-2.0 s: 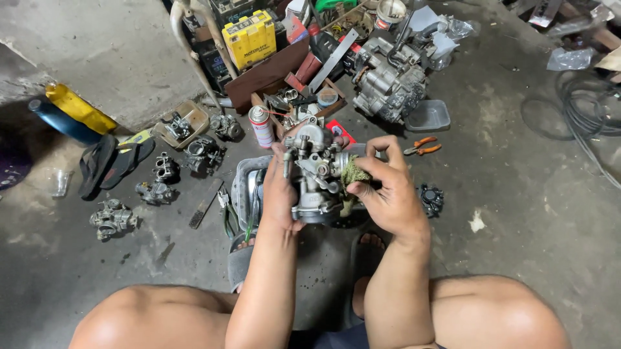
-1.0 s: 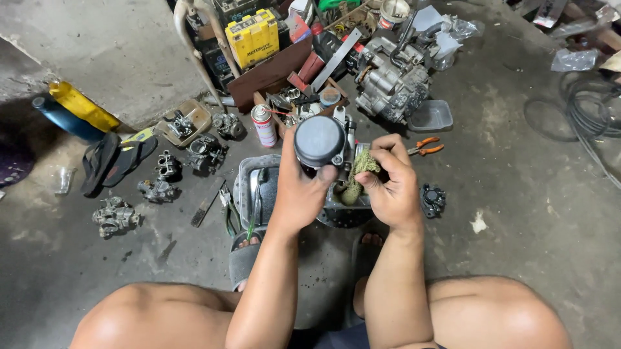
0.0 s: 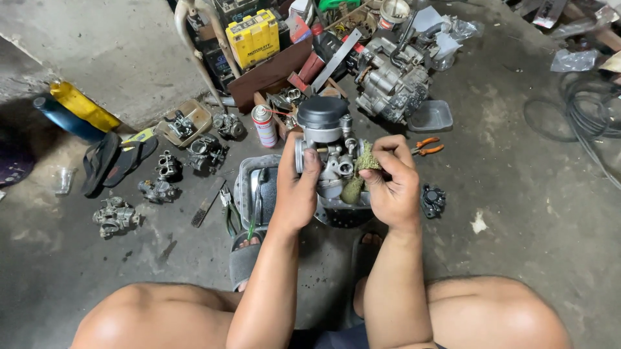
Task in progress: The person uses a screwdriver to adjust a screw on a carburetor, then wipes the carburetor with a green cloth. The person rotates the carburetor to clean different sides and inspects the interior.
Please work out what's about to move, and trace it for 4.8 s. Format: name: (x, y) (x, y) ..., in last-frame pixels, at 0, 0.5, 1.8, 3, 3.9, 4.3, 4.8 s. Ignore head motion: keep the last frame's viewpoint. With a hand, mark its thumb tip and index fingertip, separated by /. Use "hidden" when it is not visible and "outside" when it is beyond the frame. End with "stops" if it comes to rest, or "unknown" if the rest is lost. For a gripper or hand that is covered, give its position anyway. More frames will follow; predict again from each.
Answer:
silver carburetor with black cap: (326, 147) (330, 148) (336, 149) (325, 143) (331, 146) (327, 150) (336, 156)
green cloth: (360, 173) (356, 173) (362, 178) (359, 162) (373, 167) (366, 158) (363, 189)
right hand: (357, 170)/(364, 167) (354, 174)/(354, 152) (373, 157)/(372, 156) (351, 164)/(360, 155) (394, 155)/(390, 143) (349, 169)/(358, 155) (352, 176)/(367, 175)

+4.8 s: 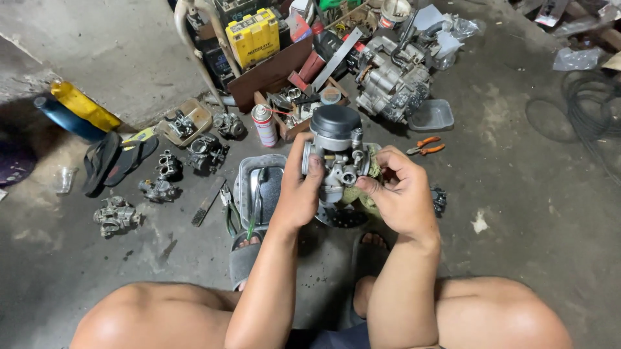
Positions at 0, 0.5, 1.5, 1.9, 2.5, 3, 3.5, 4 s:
silver carburetor with black cap: (336, 155) (333, 154) (341, 164) (341, 164) (318, 160) (305, 168) (300, 169) (308, 172)
green cloth: (363, 188) (356, 194) (365, 172) (367, 165) (379, 163) (360, 171) (348, 176) (345, 192)
left hand: (314, 152)/(325, 140) (311, 151)/(325, 145) (330, 156)/(329, 153) (335, 158)/(330, 151) (281, 144)/(321, 156) (275, 151)/(327, 155) (274, 147)/(318, 154) (285, 147)/(322, 158)
right hand: (352, 175)/(367, 174) (350, 181)/(353, 174) (368, 160)/(373, 157) (371, 156)/(369, 157) (417, 138)/(412, 135) (339, 166)/(345, 156) (351, 164)/(356, 155) (332, 204)/(339, 161)

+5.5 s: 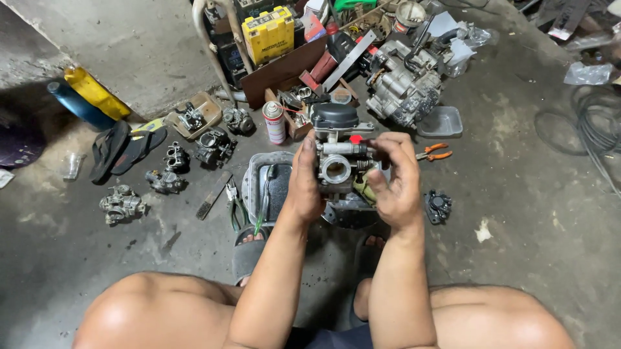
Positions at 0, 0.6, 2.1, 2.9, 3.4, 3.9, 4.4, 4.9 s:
silver carburetor with black cap: (336, 151) (338, 152) (338, 157) (339, 161) stops
left hand: (311, 140)/(340, 123) (313, 150)/(330, 134) (313, 137)/(335, 137) (317, 141)/(337, 141) (323, 146)/(344, 138) (322, 141)/(344, 133) (325, 144)/(348, 137) (326, 139)/(342, 137)
right hand: (373, 169)/(364, 147) (377, 159)/(367, 175) (353, 180)/(363, 155) (351, 188)/(369, 165) (356, 190)/(374, 179) (355, 182)/(366, 169) (358, 179)/(372, 178) (356, 178)/(367, 158)

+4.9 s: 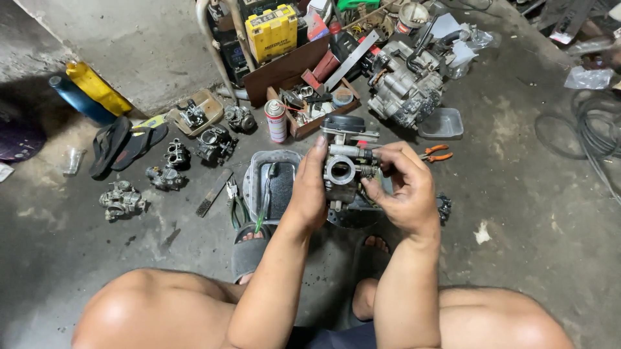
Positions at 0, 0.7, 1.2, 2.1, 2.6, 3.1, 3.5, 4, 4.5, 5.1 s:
left hand: (330, 138)/(346, 137) (333, 140)/(344, 134) (332, 150)/(351, 145) (330, 141)/(343, 138) (330, 143)/(352, 145) (330, 146)/(350, 144) (329, 136)/(338, 126) (325, 139)/(331, 129) (329, 143)/(340, 133) (323, 130)/(334, 127)
right hand: (360, 178)/(370, 158) (364, 178)/(373, 161) (366, 178)/(374, 177) (362, 177)/(372, 155) (366, 173)/(376, 151) (361, 176)/(371, 177) (363, 172)/(369, 152) (364, 171)/(368, 150) (363, 174)/(364, 175) (358, 164)/(363, 146)

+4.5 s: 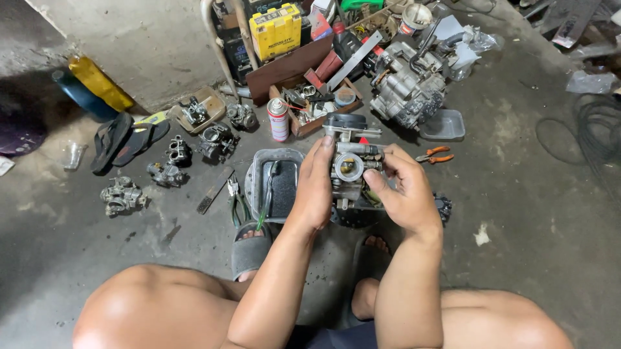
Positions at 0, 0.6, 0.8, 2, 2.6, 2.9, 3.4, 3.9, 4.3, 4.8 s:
left hand: (332, 140)/(343, 131) (327, 127)/(337, 125) (326, 126)/(337, 126) (326, 129)/(335, 132) (327, 130)/(333, 127) (333, 129)/(335, 122) (331, 130)/(339, 127) (330, 130)/(338, 127) (309, 130)/(351, 142) (317, 135)/(369, 165)
right hand: (365, 173)/(366, 173) (360, 162)/(365, 144) (362, 163)/(368, 142) (365, 162)/(368, 142) (368, 162)/(365, 151) (366, 164)/(361, 164) (364, 170)/(365, 155) (366, 168)/(363, 154) (425, 154)/(391, 129) (389, 152)/(369, 122)

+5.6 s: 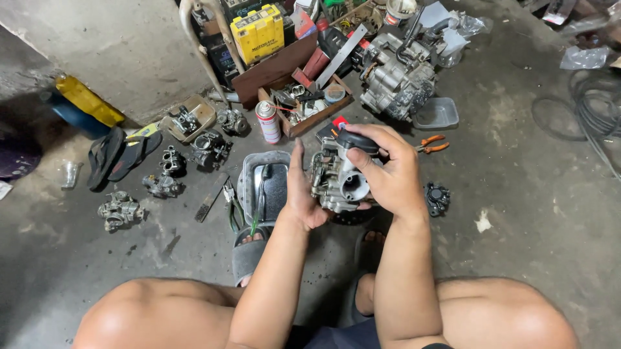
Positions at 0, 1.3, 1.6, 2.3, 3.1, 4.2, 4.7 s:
silver carburetor with black cap: (344, 173) (334, 168) (332, 168) (332, 167) (326, 168) (328, 167) (331, 166)
left hand: (298, 132)/(351, 147) (310, 151)/(339, 148) (309, 152)/(337, 151) (309, 151)/(339, 152) (303, 150)/(334, 149) (305, 149)/(334, 148) (309, 150)/(337, 149)
right hand: (345, 151)/(348, 130) (349, 181)/(333, 121) (345, 174)/(326, 122) (343, 180)/(326, 124) (342, 173)/(323, 125) (346, 170)/(327, 125) (349, 170)/(332, 125)

